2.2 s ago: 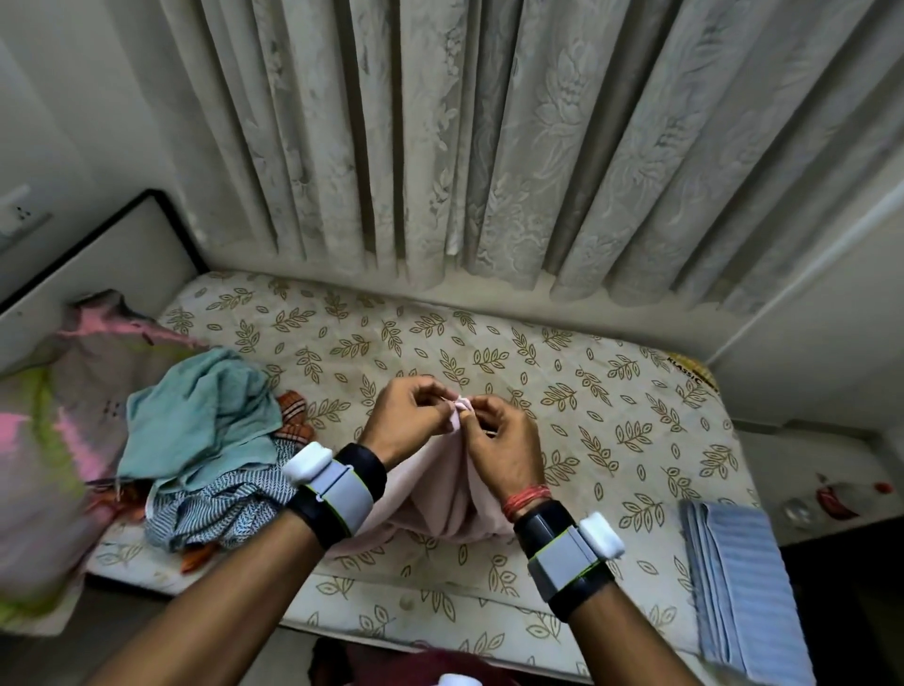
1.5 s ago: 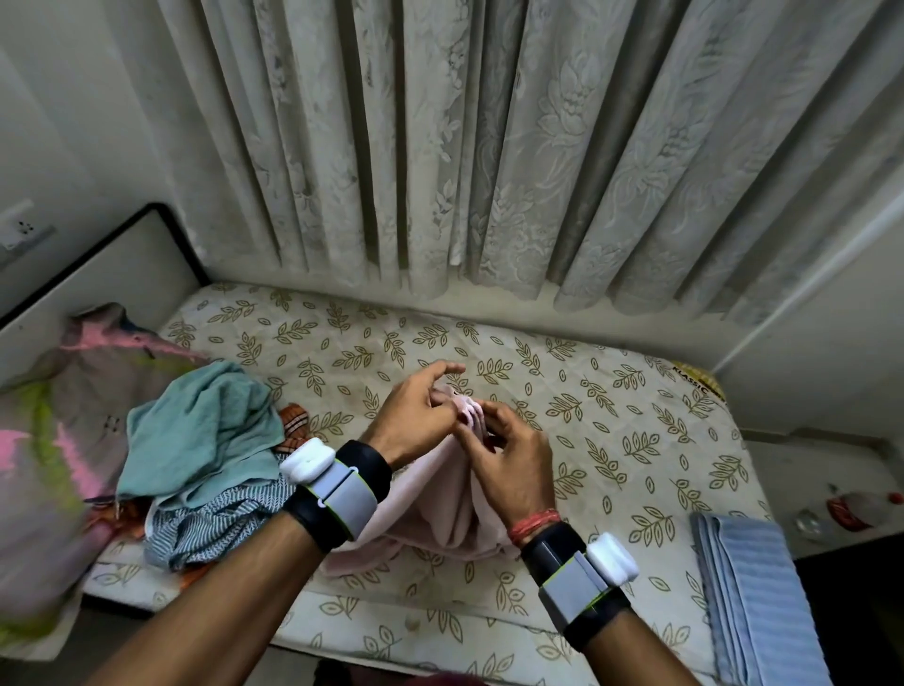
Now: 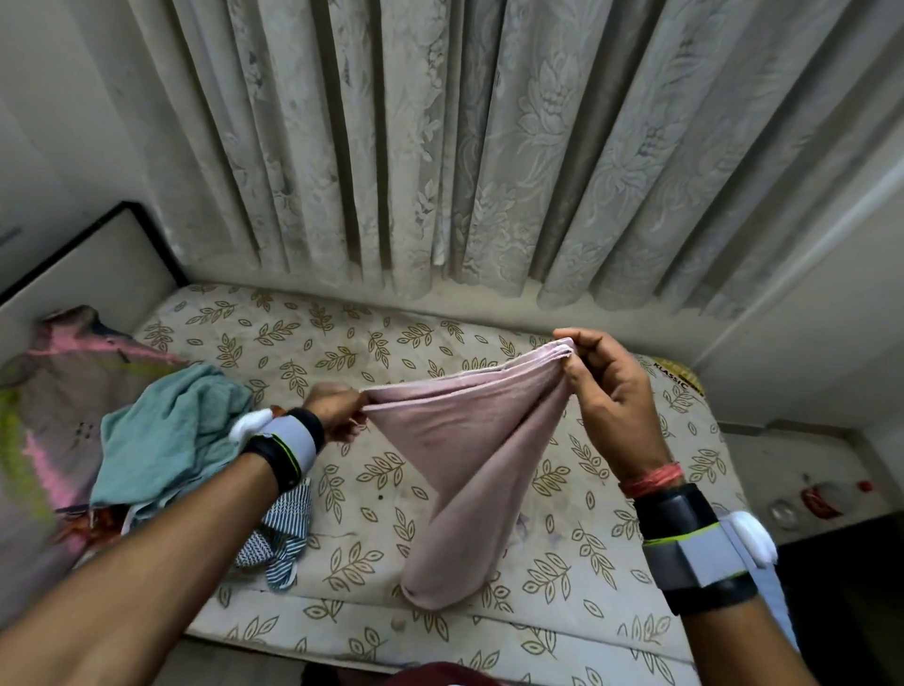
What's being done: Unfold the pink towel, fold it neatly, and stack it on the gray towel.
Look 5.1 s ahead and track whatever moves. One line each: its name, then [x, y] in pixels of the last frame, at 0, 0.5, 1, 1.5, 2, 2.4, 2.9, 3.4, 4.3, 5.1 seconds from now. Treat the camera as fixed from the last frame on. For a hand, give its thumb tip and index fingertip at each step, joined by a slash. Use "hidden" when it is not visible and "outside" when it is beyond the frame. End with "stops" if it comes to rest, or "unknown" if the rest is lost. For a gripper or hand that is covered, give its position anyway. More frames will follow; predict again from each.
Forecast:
pink towel: [473, 460] [491, 401] [482, 371] [480, 421] [488, 398] [526, 274] [503, 366] [502, 412] [494, 367] [471, 452]
left hand: [367, 394]/[365, 403] [358, 277]/[365, 282] [340, 256]/[351, 259] [334, 284]/[334, 294] [380, 233]/[388, 243] [392, 211]/[404, 209] [387, 227]/[394, 236] [383, 225]/[391, 232] [359, 248]/[352, 263] [422, 367]/[425, 370]
right hand: [571, 359]/[557, 341] [641, 334]/[641, 312] [634, 305]/[631, 288] [618, 331]/[608, 321] [626, 270]/[617, 268] [660, 248]/[646, 238] [637, 295]/[638, 272] [642, 278]/[638, 269] [654, 308]/[647, 306] [535, 405]/[535, 404]

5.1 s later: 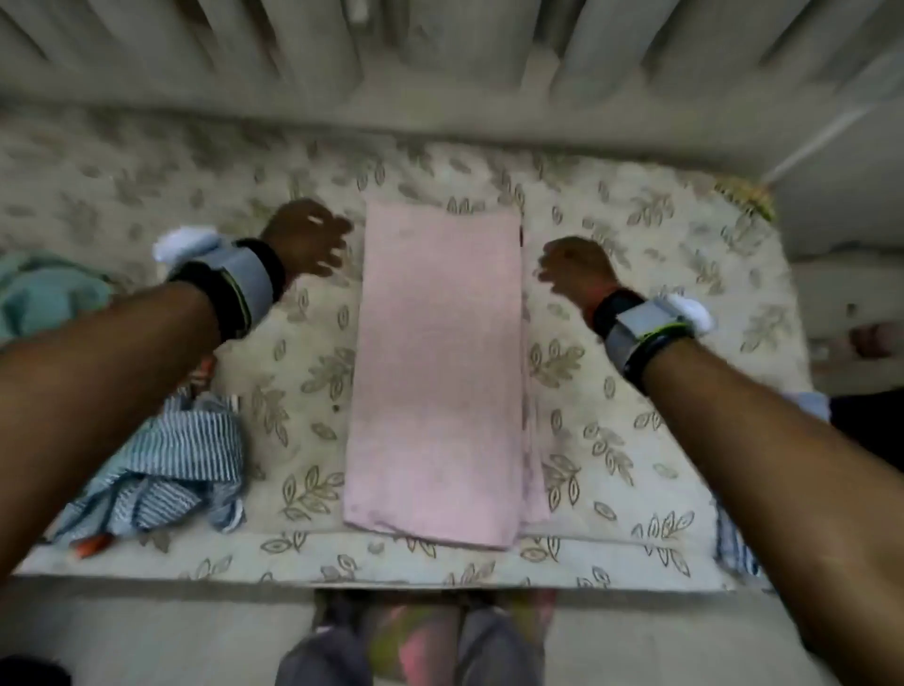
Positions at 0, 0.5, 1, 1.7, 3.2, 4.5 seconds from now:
pink towel: [441, 371] [442, 346] [439, 372] [440, 379] stops
left hand: [343, 236]/[349, 240] [365, 522]/[360, 496] [354, 504]/[335, 519] [367, 529]/[349, 542] [356, 472]/[350, 464] [358, 467]/[344, 460]
right hand: [543, 279]/[543, 274] [499, 507]/[519, 489] [514, 518]/[514, 504] [519, 535]/[522, 510] [508, 470]/[502, 469] [518, 432]/[520, 434]

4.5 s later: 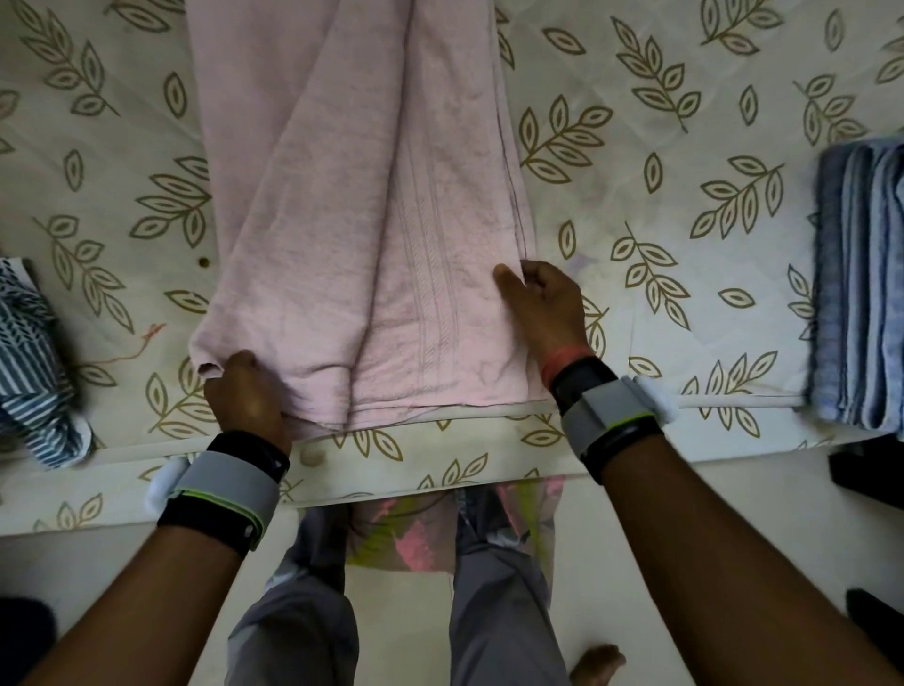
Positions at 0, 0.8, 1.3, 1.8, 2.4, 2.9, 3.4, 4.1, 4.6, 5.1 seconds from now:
pink towel: [356, 163] [369, 166] [372, 175] [372, 178] [365, 161] [355, 179] [352, 135] [352, 141] [356, 156] [352, 156]
left hand: [249, 351]/[236, 344] [289, 330]/[301, 346] [431, 397]/[433, 381] [309, 419]/[282, 410] [283, 409]/[281, 416] [250, 430]/[238, 407] [223, 306]/[225, 276] [234, 288]/[228, 298] [269, 263]/[247, 254] [243, 271]/[215, 272]
right hand: [507, 265]/[510, 268] [533, 382]/[563, 400] [524, 354]/[531, 380] [532, 385]/[552, 395] [493, 346]/[509, 340] [525, 402]/[541, 363] [500, 269]/[525, 263] [532, 264]/[527, 274] [514, 228]/[523, 223] [517, 237]/[540, 241]

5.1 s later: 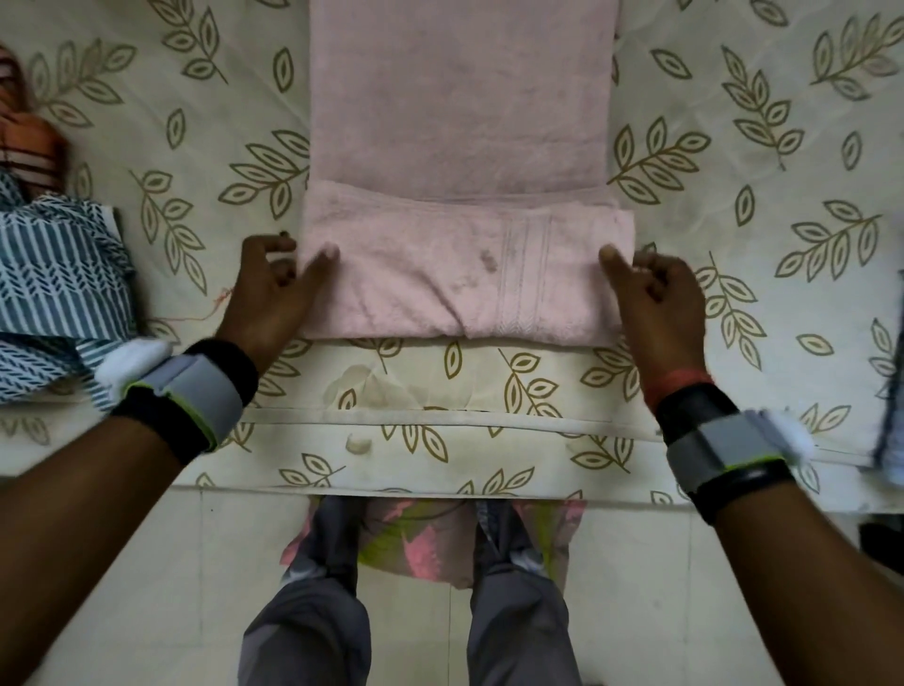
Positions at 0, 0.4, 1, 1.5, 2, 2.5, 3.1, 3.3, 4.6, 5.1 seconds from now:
pink towel: [460, 149] [461, 156] [461, 159] [461, 163] [457, 217] [452, 273] [452, 272] [454, 271] [459, 206] [454, 199]
left hand: [332, 248]/[300, 246] [325, 328]/[308, 324] [314, 316]/[300, 308] [350, 271]/[339, 259] [338, 392]/[346, 371] [366, 416]/[366, 375] [340, 405]/[356, 396] [334, 391]/[343, 367] [321, 72]/[310, 95] [442, 181]/[443, 124]
right hand: [611, 251]/[629, 258] [607, 329]/[613, 332] [623, 330]/[629, 316] [578, 278]/[614, 249] [560, 383]/[567, 370] [547, 429]/[573, 370] [487, 440]/[477, 379] [552, 429]/[553, 398] [579, 73]/[584, 103] [462, 173]/[462, 124]

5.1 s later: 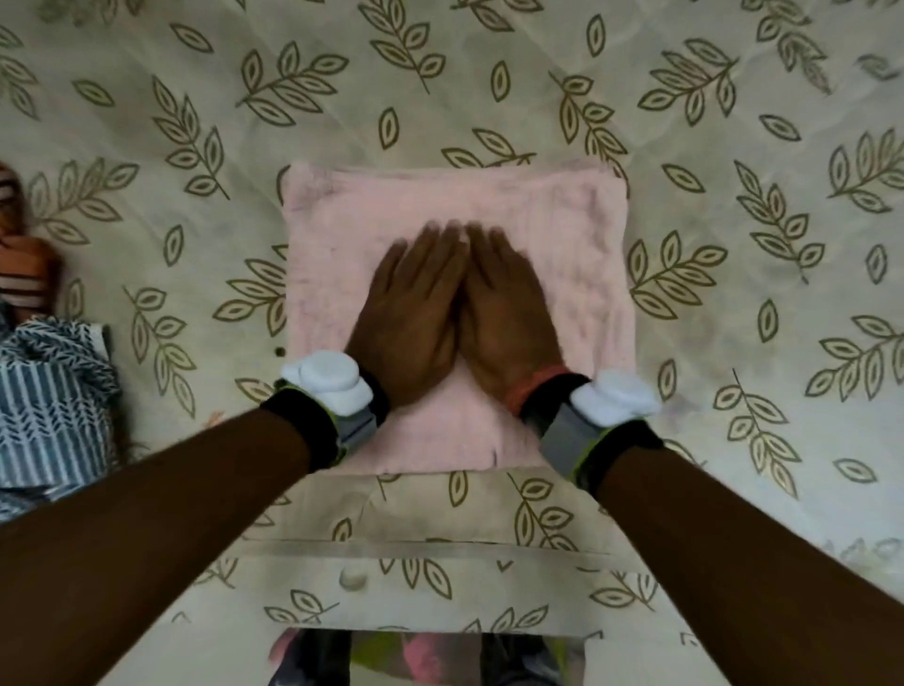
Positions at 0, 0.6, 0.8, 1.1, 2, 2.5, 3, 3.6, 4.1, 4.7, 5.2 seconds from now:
pink towel: [459, 318] [464, 320] [465, 323] [460, 332] [464, 383] [460, 377] [467, 389] outside outside outside outside
left hand: [447, 303]/[448, 245] [398, 225]/[381, 162] [376, 224]/[367, 175] [347, 271]/[344, 217] [435, 387]/[423, 329] [330, 349]/[279, 326] [356, 338]/[343, 339] outside outside outside outside
right hand: [468, 292]/[468, 241] [507, 229]/[525, 158] [518, 225]/[531, 175] [547, 268]/[551, 228] [475, 372]/[480, 322] [570, 355]/[642, 329] [598, 354]/[626, 360] outside outside outside outside

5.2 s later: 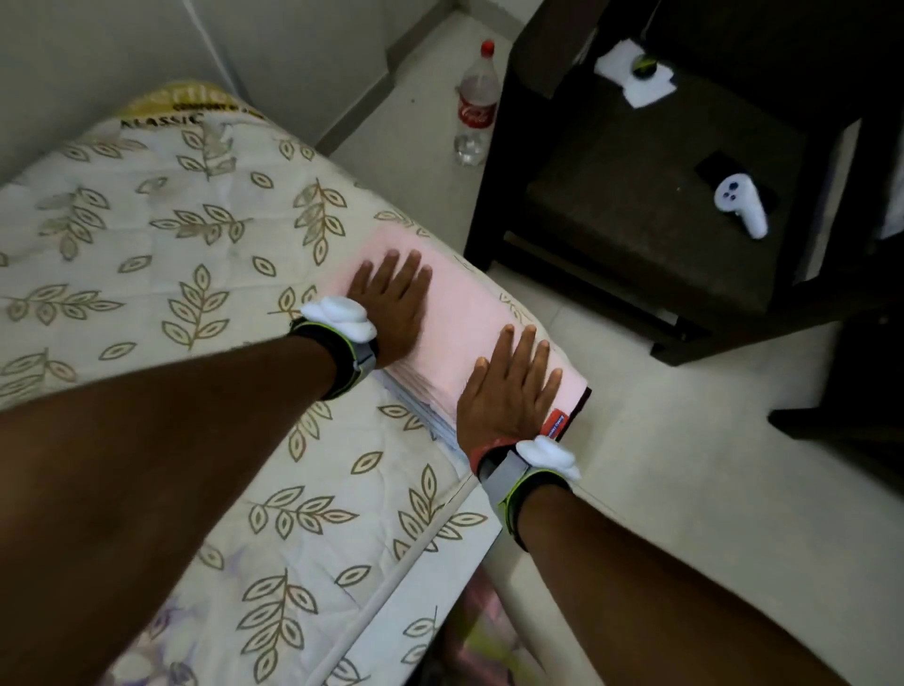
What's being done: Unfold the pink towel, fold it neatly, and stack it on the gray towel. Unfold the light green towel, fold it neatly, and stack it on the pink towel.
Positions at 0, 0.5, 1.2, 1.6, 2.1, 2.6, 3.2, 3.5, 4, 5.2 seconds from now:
left hand: [409, 307]/[417, 272] [112, 487]/[130, 387] unknown
right hand: [485, 360]/[510, 330] [303, 444]/[316, 348] outside outside outside outside unknown

